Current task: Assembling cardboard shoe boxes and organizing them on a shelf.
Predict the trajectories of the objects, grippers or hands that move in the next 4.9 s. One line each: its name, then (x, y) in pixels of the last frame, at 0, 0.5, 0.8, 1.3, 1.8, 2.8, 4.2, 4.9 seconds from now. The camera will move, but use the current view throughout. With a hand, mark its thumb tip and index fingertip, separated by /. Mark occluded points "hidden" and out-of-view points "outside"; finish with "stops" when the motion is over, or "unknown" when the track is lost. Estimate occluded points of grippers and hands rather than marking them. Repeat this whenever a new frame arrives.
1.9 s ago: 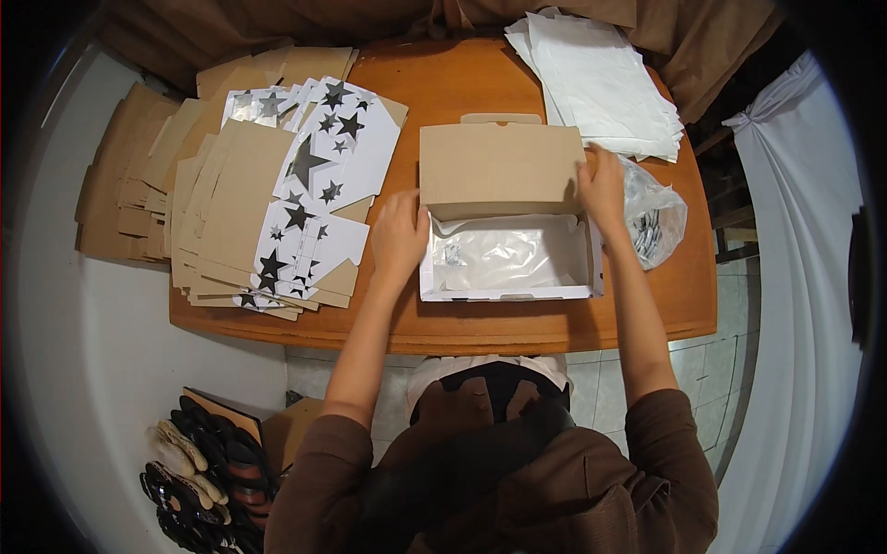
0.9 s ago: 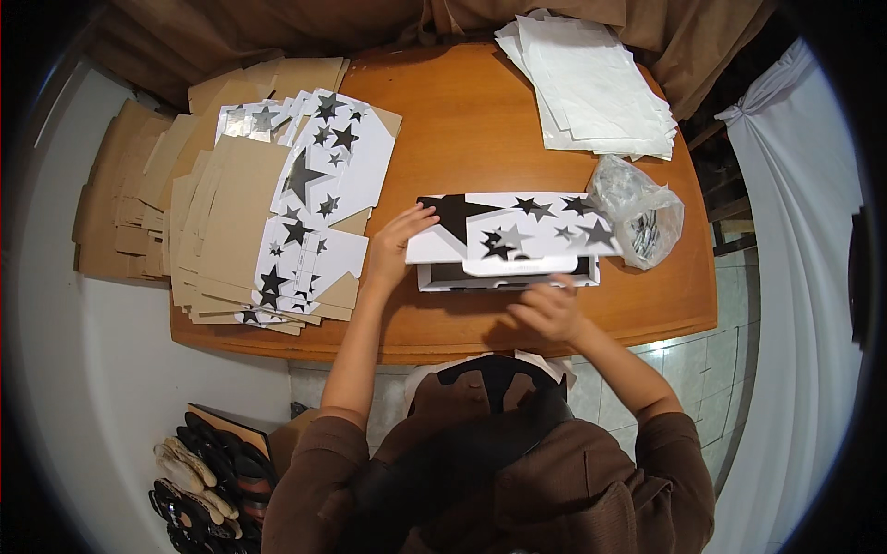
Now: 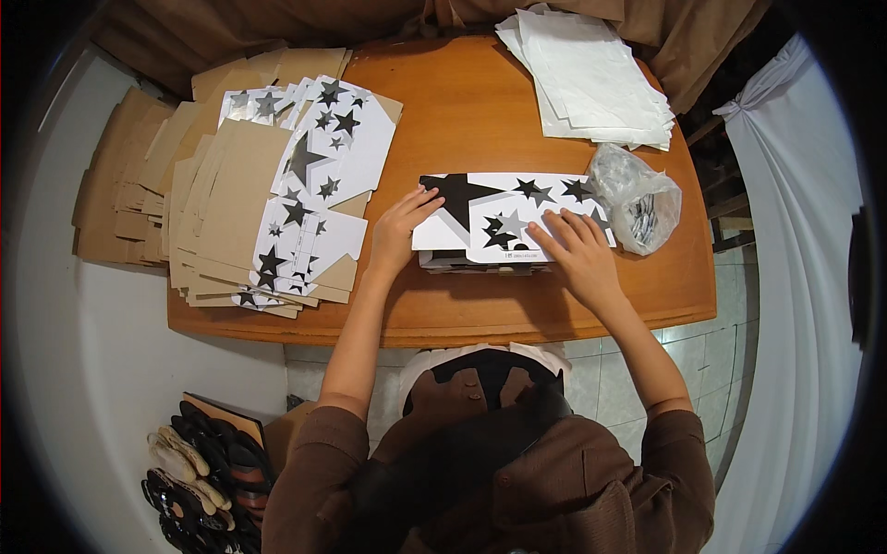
left hand: (419, 217)/(440, 198) (406, 221)/(432, 207) (467, 258)/(476, 231) (474, 271)/(485, 249) (476, 281)/(482, 267) (477, 280)/(479, 269) (478, 277)/(478, 271) (497, 290)/(496, 280)
right hand: (549, 256)/(536, 225) (536, 261)/(521, 234) (537, 265)/(523, 240) (549, 266)/(535, 248) (554, 276)/(552, 260) (556, 277)/(552, 263) (543, 272)/(547, 268) (527, 290)/(530, 280)

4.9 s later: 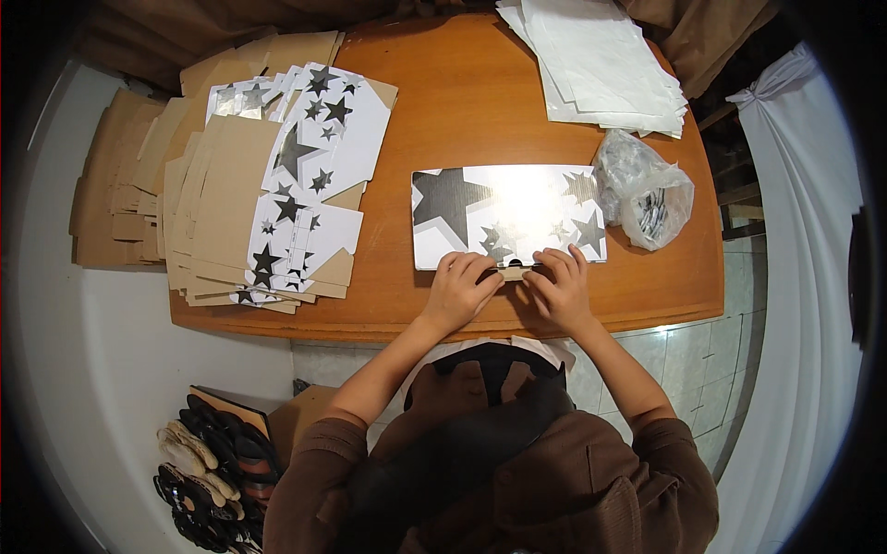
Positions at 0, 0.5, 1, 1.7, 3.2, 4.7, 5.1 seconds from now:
white shoe box with black stars: (507, 217) (507, 217) (507, 217) (507, 217) (506, 208) (514, 201) (545, 216)
left hand: (496, 285)/(496, 275) (501, 281)/(500, 272) (493, 284)/(503, 274) (497, 279)/(499, 271) (523, 261)/(522, 214) (503, 299)/(458, 234) (503, 271)/(534, 237)
right hand: (528, 286)/(531, 276) (529, 290)/(526, 276) (531, 285)/(526, 270) (529, 282)/(526, 267) (529, 183)/(528, 159) (587, 220)/(562, 194) (589, 243)/(586, 177)

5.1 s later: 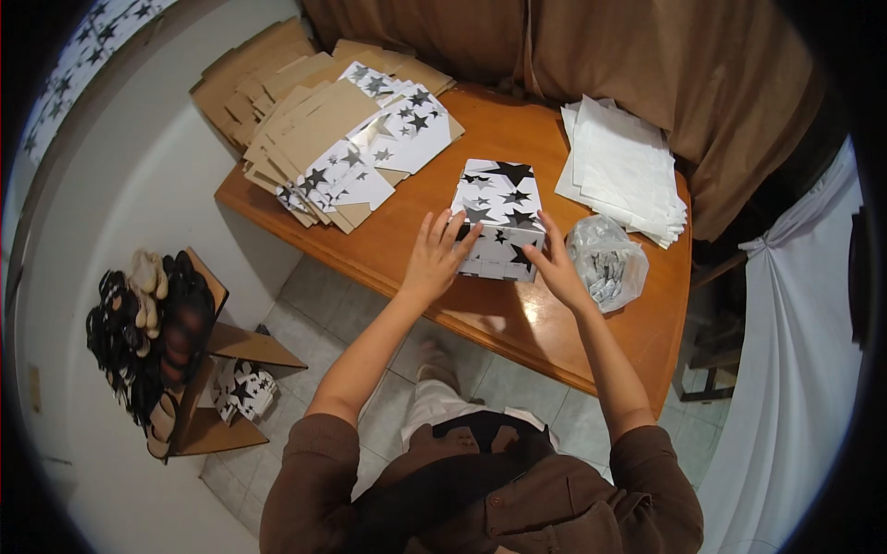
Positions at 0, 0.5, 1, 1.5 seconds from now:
white shoe box with black stars: (498, 219) (406, 217) (74, 219) hidden
left hand: (457, 255)/(481, 221) (383, 275)/(379, 221) (105, 289)/(63, 247) unknown
right hand: (523, 249)/(541, 210) (450, 262)/(413, 208) (132, 223)/(69, 212) unknown

